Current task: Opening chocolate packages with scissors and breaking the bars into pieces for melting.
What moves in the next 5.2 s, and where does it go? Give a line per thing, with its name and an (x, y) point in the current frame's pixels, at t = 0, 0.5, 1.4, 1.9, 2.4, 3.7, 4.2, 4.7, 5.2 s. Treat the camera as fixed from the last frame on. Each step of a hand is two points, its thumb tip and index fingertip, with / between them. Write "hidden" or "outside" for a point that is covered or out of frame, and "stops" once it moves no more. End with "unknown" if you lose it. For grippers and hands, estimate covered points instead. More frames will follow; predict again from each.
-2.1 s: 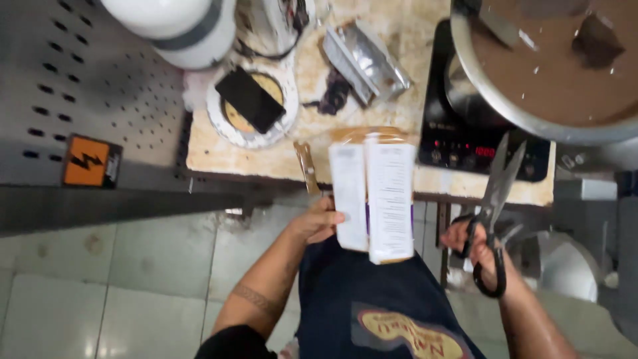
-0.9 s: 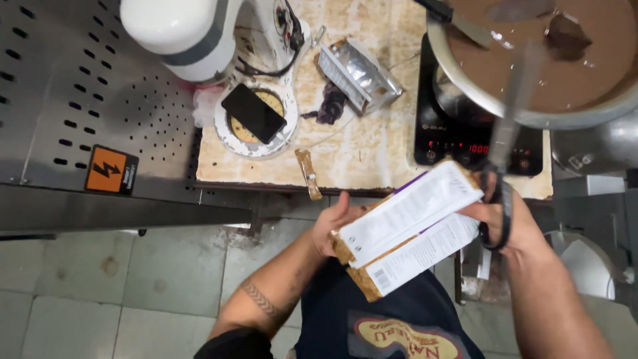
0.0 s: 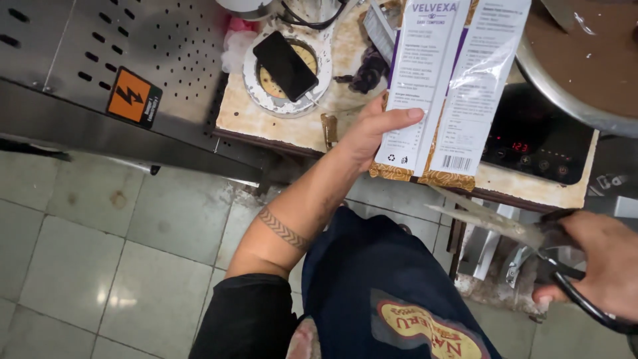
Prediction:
black-handled scissors: (533, 237) (551, 232) (538, 219) (498, 231) (421, 145) (438, 109) stops
white and gold chocolate package wrapper: (447, 85) (448, 88) (472, 99) (482, 99) (354, 161) (444, 178) (418, 168) (421, 158) (448, 145)
dark chocolate slab: hidden hidden hidden hidden hidden (431, 172) (451, 173) (487, 162) (462, 177)
left hand: (415, 115)/(426, 90) (421, 116)/(437, 91) (441, 123)/(454, 99) (452, 129)/(459, 107) (343, 169)/(345, 155) (392, 174)/(405, 164) (392, 151)/(415, 149) (377, 129)/(378, 136) (432, 174)/(429, 148)
right hand: (540, 299)/(560, 236) (557, 287)/(587, 214) (530, 253)/(565, 225) (506, 269)/(538, 235) (418, 163)/(442, 166) (514, 145)/(512, 132) (433, 177)/(436, 155) (479, 171)/(494, 156) (470, 183)/(483, 179)

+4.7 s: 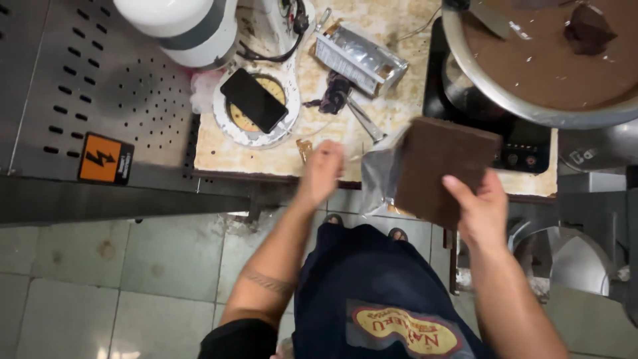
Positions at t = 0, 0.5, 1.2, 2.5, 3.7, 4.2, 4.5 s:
white and gold chocolate package wrapper: (381, 177) (392, 165) outside outside stops
dark chocolate slab: (446, 172) (427, 188) (469, 195) (390, 160) (363, 196) (393, 185) (411, 173)
long dark chocolate piece: hidden hidden hidden (525, 164) (549, 84) (603, 27) (603, 27)
left hand: (342, 153)/(344, 159) (399, 189)/(393, 164) (313, 108)/(322, 95) (390, 159)/(390, 138) (368, 197)/(371, 175) (388, 181)/(392, 164) (402, 171)/(404, 158)
right hand: (440, 181)/(451, 166) (436, 193)/(448, 187) (482, 214)/(489, 190) (544, 160)/(557, 127) (539, 68)/(561, 37) (412, 195)/(422, 152) (433, 176)/(457, 138)

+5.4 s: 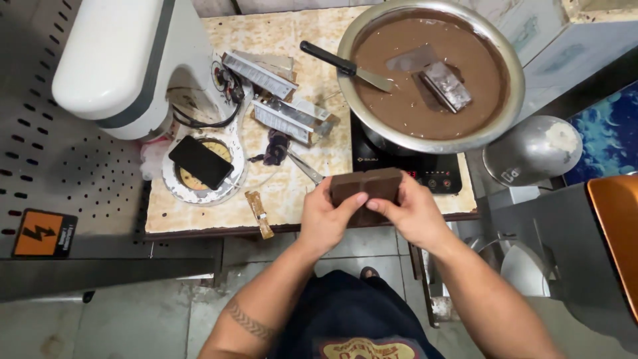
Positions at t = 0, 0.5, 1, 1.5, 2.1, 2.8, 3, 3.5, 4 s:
white and gold chocolate package wrapper: (261, 74) (261, 74) (261, 74) (265, 69) (229, 86) (182, 253) (229, 224) (161, 283) (199, 246)
empty silver foil wrapper: (292, 119) (292, 119) (292, 119) (292, 119) (288, 89) (230, 289) (265, 298) (200, 327) (219, 308)
dark chocolate slab: (366, 194) (412, 96) (415, 65) (415, 65) hidden hidden hidden hidden hidden
small dark chocolate piece: hidden (466, 83) (445, 87) (445, 87) (445, 87) hidden hidden hidden hidden
gold wrapper strip: (259, 214) (259, 214) (259, 214) (259, 214) (259, 214) (250, 210) (310, 218) (242, 194) (243, 201)
left hand: (362, 195)/(357, 181) (427, 62)/(418, 63) (252, 117)/(255, 109) (287, 100)/(296, 72) (250, 99)/(249, 93) (166, 291)/(161, 270) (185, 273)/(190, 249) (134, 332)/(124, 311) (140, 292)/(153, 273)
right hand: (367, 206)/(367, 180) (465, 72)/(468, 58) (562, 190)/(553, 168) (347, 227)/(340, 210) (291, 216)/(293, 214) (264, 215)/(266, 212) (304, 233)/(302, 232) (243, 214)/(256, 207) (255, 208)/(262, 203)

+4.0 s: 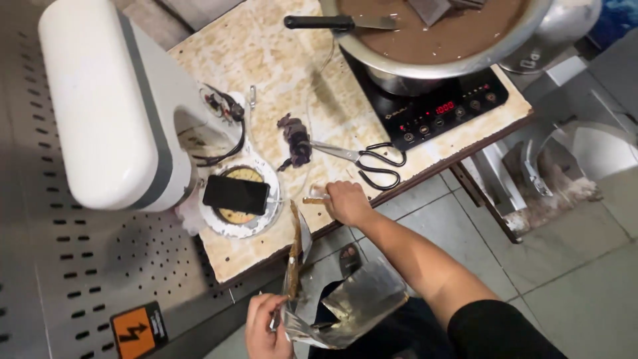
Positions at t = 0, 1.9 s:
black-handled scissors: (357, 157) (386, 183)
left hand: (282, 321)/(284, 299) (413, 211)/(410, 206)

